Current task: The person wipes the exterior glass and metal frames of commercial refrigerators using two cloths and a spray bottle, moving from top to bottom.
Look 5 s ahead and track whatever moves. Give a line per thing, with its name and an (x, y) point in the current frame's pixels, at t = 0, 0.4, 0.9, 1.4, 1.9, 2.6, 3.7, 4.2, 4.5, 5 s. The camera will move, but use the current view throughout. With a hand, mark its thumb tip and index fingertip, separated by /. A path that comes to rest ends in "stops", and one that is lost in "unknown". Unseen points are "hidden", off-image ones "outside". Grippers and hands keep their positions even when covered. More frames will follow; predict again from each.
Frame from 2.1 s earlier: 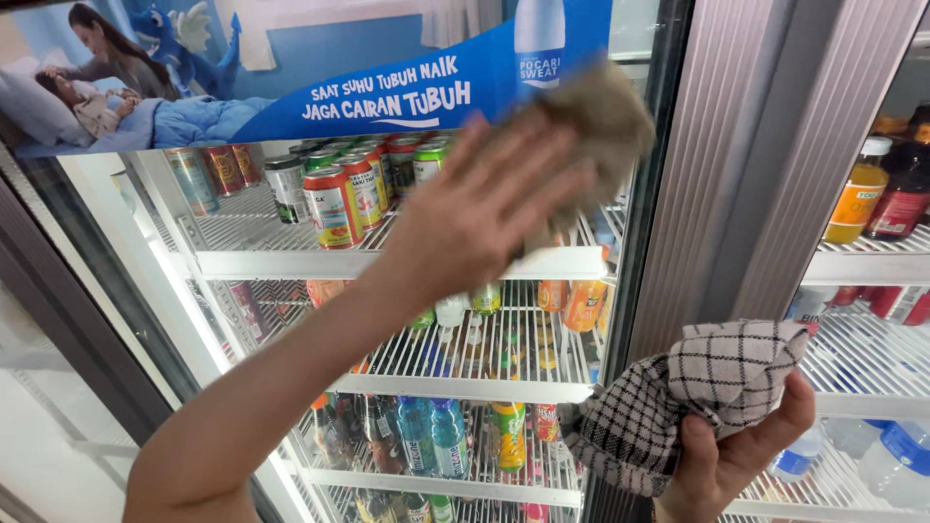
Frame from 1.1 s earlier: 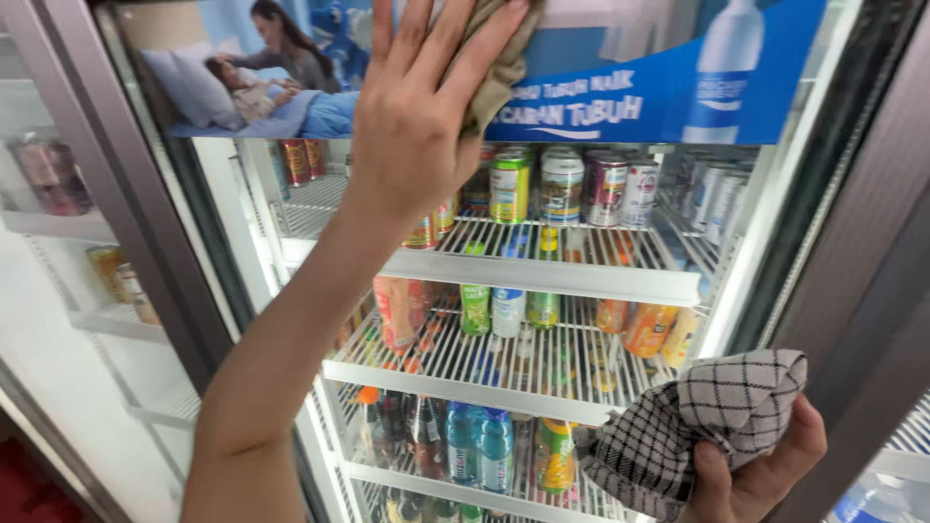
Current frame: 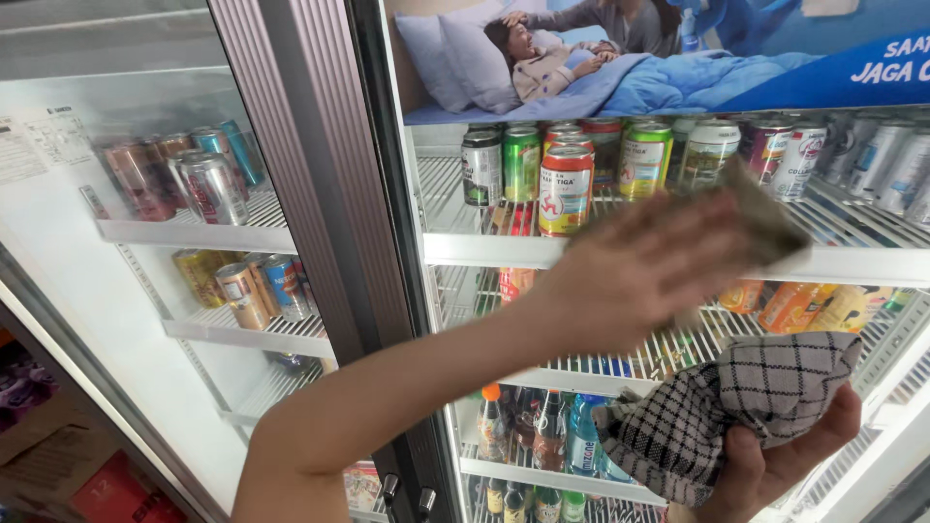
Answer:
olive green cloth: (734, 225) (453, 118) (396, 189) (426, 267) (569, 334) (738, 351) hidden hidden outside (794, 453)
black and white checkered cloth: (727, 407) (694, 410) (631, 434) (657, 489) outside outside outside outside outside outside
left hand: (699, 306)/(749, 257) (455, 178)/(478, 106) (379, 246)/(397, 207) (446, 308)/(440, 277) (542, 363)/(565, 351) (704, 354)/(738, 323) (893, 439)/outside unknown
right hand: (738, 429)/(858, 392) (702, 431)/(809, 387) (631, 451)/(717, 407) (662, 500)/(744, 470) outside/(840, 520) outside outside outside outside outside

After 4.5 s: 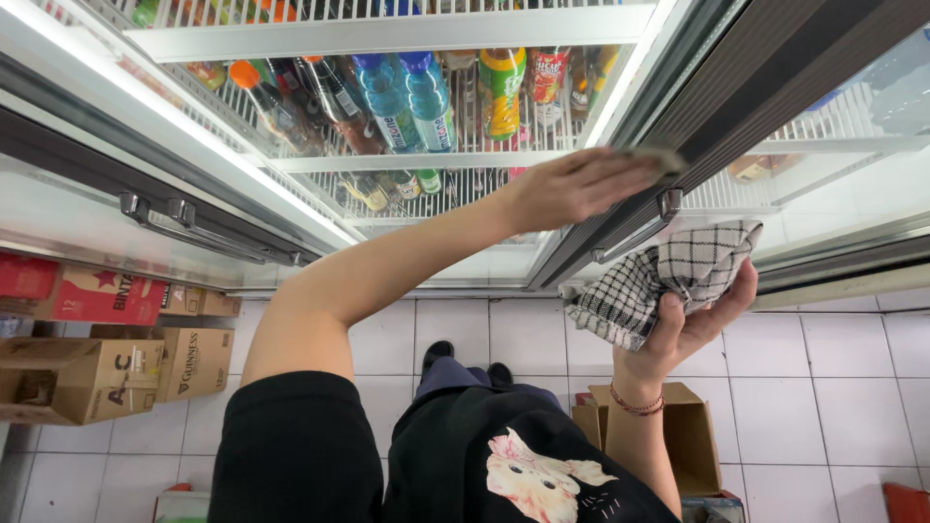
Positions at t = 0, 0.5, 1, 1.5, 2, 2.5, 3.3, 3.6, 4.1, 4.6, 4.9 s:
olive green cloth: (650, 158) (497, 83) (224, 44) (228, 98) (219, 173) (193, 194) (288, 164) (350, 206) (388, 130) (472, 160) (506, 212)
black and white checkered cloth: (664, 279) (612, 290) (505, 261) (385, 252) (322, 260) (302, 268) (367, 304) (392, 321) (420, 317) (499, 291) (562, 286)
left hand: (621, 187)/(660, 169) (477, 92)/(505, 80) (289, 102)/(310, 92) (193, 138)/(206, 129) (199, 189)/(216, 176) (222, 213)/(203, 172) (275, 193)/(280, 176) (328, 216)/(340, 199) (356, 171)/(367, 154) (428, 192)/(448, 175) (485, 218)/(511, 206)
right hand: (668, 294)/(740, 262) (623, 307)/(686, 269) (511, 278)/(566, 236) (380, 265)/(436, 224) (315, 268)/(373, 230) (295, 275)/(351, 239) (357, 309)/(416, 288) (385, 327)/(442, 310) (417, 321)/(473, 303) (500, 295)/(551, 271) (564, 291)/(615, 268)

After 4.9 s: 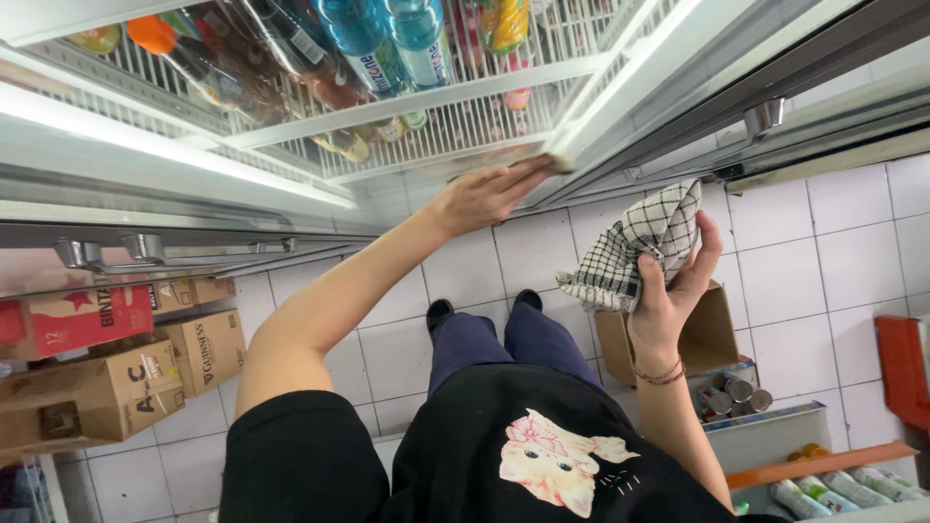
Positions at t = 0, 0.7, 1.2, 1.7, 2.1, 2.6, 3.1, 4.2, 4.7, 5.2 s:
olive green cloth: (549, 164) (574, 173) (696, 109) (711, 86) (630, 149) (524, 183) (526, 181) (331, 201) (373, 194) (396, 201)
black and white checkered cloth: (636, 247) (710, 249) (715, 259) (680, 255) (593, 223) (544, 238) (546, 229) (477, 245) stops
left hand: (523, 175)/(555, 155) (561, 180)/(596, 160) (654, 139)/(682, 118) (675, 136)/(713, 107) (607, 170)/(623, 151) (514, 195)/(519, 181) (512, 187)/(531, 185) (356, 196)/(354, 202) (388, 203)/(401, 204) (399, 205)/(410, 209)
right hand: (643, 255)/(701, 214) (717, 257)/(773, 215) (725, 267)/(774, 229) (689, 258)/(729, 223) (598, 229)/(625, 201) (549, 237)/(567, 219) (550, 234)/(572, 214) (483, 250)/(499, 225) stops

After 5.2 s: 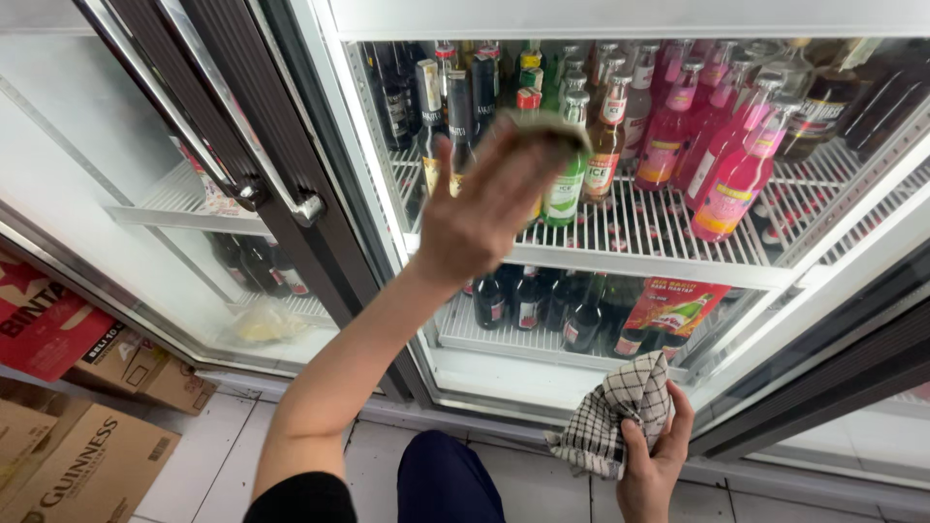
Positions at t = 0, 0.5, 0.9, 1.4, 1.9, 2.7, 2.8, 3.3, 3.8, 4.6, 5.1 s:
olive green cloth: (545, 141) (645, 336) (652, 319) (502, 221) (431, 263) (415, 344) (436, 298) (517, 385) (573, 405) (666, 405) (717, 404)
black and white checkered cloth: (615, 414) (673, 449) (656, 452) (592, 450) (576, 449) (576, 477) (581, 482) (606, 500) (670, 514) outside outside
left hand: (539, 179)/(573, 157) (621, 340)/(654, 330) (612, 323)/(651, 324) (466, 263)/(488, 247) (420, 261)/(433, 238) (449, 348)/(413, 337) (471, 321)/(441, 304) (509, 388)/(520, 383) (572, 414)/(586, 406) (646, 416)/(663, 402) (695, 409)/(726, 400)
right hand: (628, 419)/(667, 382) (690, 456)/(733, 423) (669, 458)/(711, 424) (603, 455)/(636, 417) (584, 453)/(615, 420) (582, 483)/(608, 447) (585, 483)/(613, 449) (614, 504)/(646, 474) (679, 521)/(718, 497) outside/(751, 521) outside

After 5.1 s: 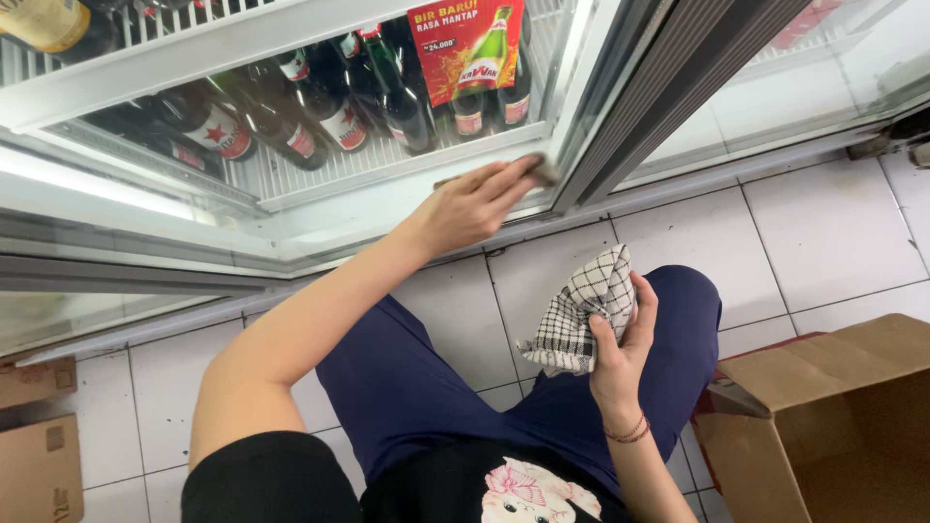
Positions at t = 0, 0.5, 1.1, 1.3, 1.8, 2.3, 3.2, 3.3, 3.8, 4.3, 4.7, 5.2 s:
olive green cloth: (530, 173) (517, 198) (507, 217) (488, 139) (506, 226) (455, 237) (313, 277) (262, 273) (252, 283) (335, 304) (373, 327) (412, 240)
black and white checkered cloth: (581, 311) (592, 313) (594, 319) (573, 314) (591, 307) (531, 304) (449, 307) (445, 312) (406, 315) (426, 319) (431, 343) (428, 293)
left hand: (507, 190)/(539, 163) (594, 88)/(627, 63) (502, 235)/(515, 215) (488, 181)/(503, 159) (495, 242)/(508, 222) (439, 247)/(456, 231) (326, 270)/(289, 279) (294, 261)/(247, 272) (292, 277)/(249, 272) (319, 314)/(307, 287) (341, 355)/(330, 321) (434, 323)/(425, 304)
right hand: (594, 314)/(630, 275) (604, 316)/(639, 277) (601, 318)/(635, 286) (580, 315)/(610, 282) (601, 307)/(631, 275) (539, 302)/(565, 268) (454, 305)/(463, 265) (450, 308)/(459, 269) (410, 310)/(414, 267) (431, 279)/(399, 282) (441, 316)/(409, 304) (502, 273)/(457, 235)

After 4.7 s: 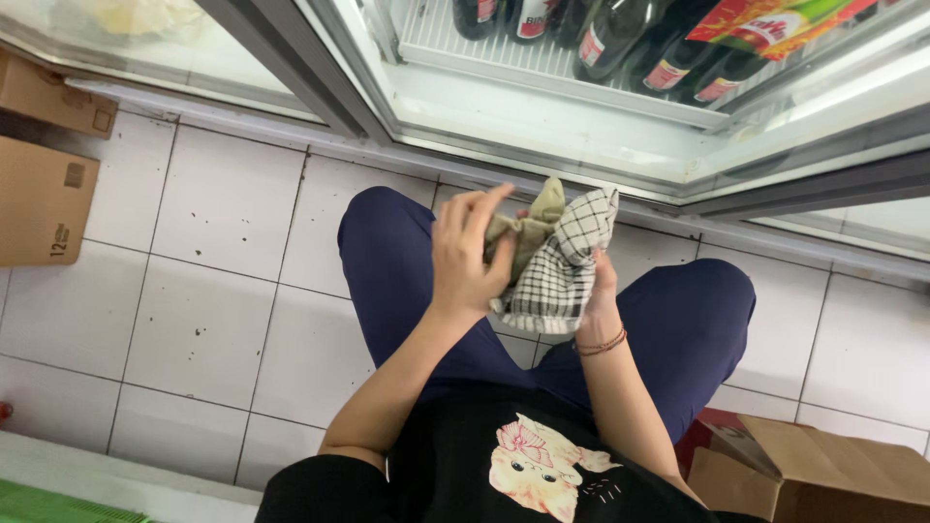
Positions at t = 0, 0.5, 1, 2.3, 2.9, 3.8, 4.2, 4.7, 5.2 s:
olive green cloth: (530, 225) (647, 159) (735, 246) (781, 279) (719, 286) (637, 263) (575, 272) (560, 258) (558, 260)
black and white checkered cloth: (564, 267) (653, 220) (849, 79) outside (721, 149) (685, 40) (463, 150) outside (429, 150)
left hand: (501, 236)/(508, 197) (621, 252)/(665, 230) (791, 129)/(862, 133) (917, 168)/outside (697, 181)/(738, 170) (736, 108)/(728, 65) (478, 135)/(426, 134) (658, 58)/(686, 13) (398, 134)/(393, 153)
right hand: (593, 248)/(559, 221) (736, 239)/(689, 178) (790, 255)/(797, 205) (837, 279)/(809, 255) (768, 275)/(737, 258) (681, 243)/(644, 240) (614, 245)/(579, 243) (594, 232)/(562, 232) (591, 227)/(557, 233)

